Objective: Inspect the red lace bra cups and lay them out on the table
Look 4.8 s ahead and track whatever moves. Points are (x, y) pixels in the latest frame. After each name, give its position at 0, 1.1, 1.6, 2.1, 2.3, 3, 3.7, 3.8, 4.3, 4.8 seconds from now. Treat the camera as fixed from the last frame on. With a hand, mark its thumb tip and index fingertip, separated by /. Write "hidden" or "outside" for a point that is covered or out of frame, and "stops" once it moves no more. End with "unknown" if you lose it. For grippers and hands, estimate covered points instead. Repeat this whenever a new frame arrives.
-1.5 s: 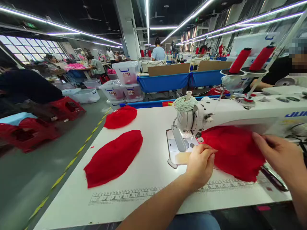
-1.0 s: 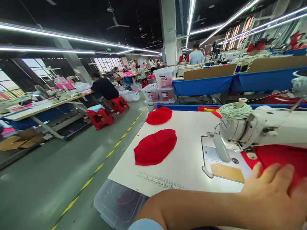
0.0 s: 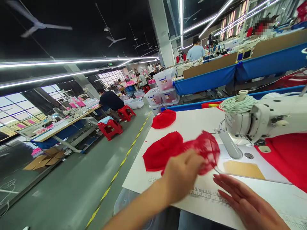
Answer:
red lace bra cup: (199, 153) (248, 206) (253, 213) (264, 220) (262, 222) (232, 186) (241, 204) (239, 197) (235, 185) (254, 196)
left hand: (198, 164)/(199, 169) (247, 212)/(247, 210) outside outside outside (219, 160)/(225, 165) (209, 152)/(209, 157) (208, 151)/(209, 157) (210, 153)/(205, 156) (228, 177)/(225, 175)

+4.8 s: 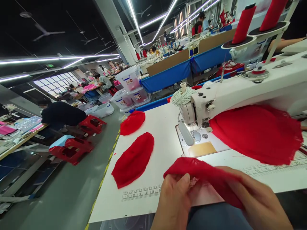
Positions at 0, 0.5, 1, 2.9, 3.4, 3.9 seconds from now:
red lace bra cup: (206, 176) (191, 168) (193, 166) (271, 146) (261, 133) (305, 139)
left hand: (186, 168)/(186, 165) (165, 159)/(161, 151) (170, 152)/(170, 158) (244, 138)/(229, 127) (224, 120)/(236, 109) (272, 145)/(270, 130)
right hand: (218, 173)/(208, 171) (211, 162)/(202, 146) (216, 162)/(208, 146) (305, 139)/(306, 129) (304, 120)/(295, 114) unknown

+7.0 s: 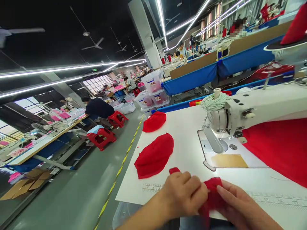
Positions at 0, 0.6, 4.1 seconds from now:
red lace bra cup: (210, 193) (216, 193) (223, 180)
left hand: (202, 188)/(205, 195) (212, 164)/(212, 167) (193, 149)/(194, 151)

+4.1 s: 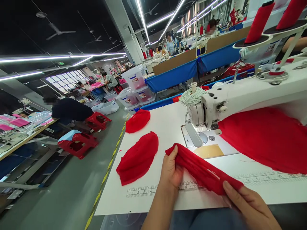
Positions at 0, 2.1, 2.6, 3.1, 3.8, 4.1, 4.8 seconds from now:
red lace bra cup: (204, 171) hidden (222, 194) (214, 189) (232, 186) (230, 176) (215, 164)

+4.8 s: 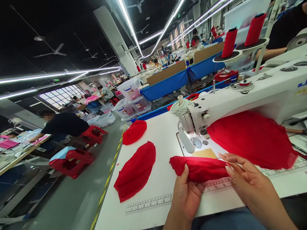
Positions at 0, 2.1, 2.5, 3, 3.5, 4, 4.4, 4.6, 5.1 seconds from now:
red lace bra cup: (201, 168) (261, 140) (247, 137) (252, 140) stops
red lace bra cup: (136, 171) (136, 171) (136, 171) (140, 167) (156, 169) (192, 198) (196, 196) (203, 194) (207, 196)
left hand: (186, 162)/(192, 159) (235, 119)/(228, 107) (232, 134)/(219, 119) (147, 164)/(145, 169) (178, 180)/(181, 179) (174, 171)/(178, 154) (187, 159)/(188, 164) (190, 158)/(196, 163) (200, 174)/(201, 176)
right hand: (228, 166)/(228, 162) (283, 122)/(285, 118) unknown

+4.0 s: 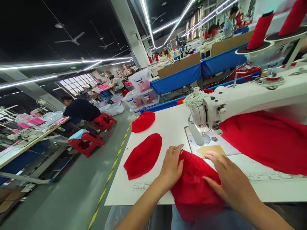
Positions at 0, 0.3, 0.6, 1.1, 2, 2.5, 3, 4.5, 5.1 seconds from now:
red lace bra cup: (196, 185) (201, 183) (209, 182) (212, 184) (218, 185) (207, 169) (211, 170) (223, 180) (217, 179)
left hand: (179, 161)/(184, 145) (194, 151)/(194, 155) (198, 149)/(203, 155) (207, 164)/(206, 168) (209, 167)/(213, 170) (195, 152)/(198, 154) (187, 150)/(189, 153) (205, 165)/(211, 168) (200, 155)/(203, 157)
right hand: (208, 170)/(205, 156) (210, 157)/(205, 163) (214, 153)/(207, 156) (214, 153)/(213, 163) (212, 145)/(210, 145) unknown

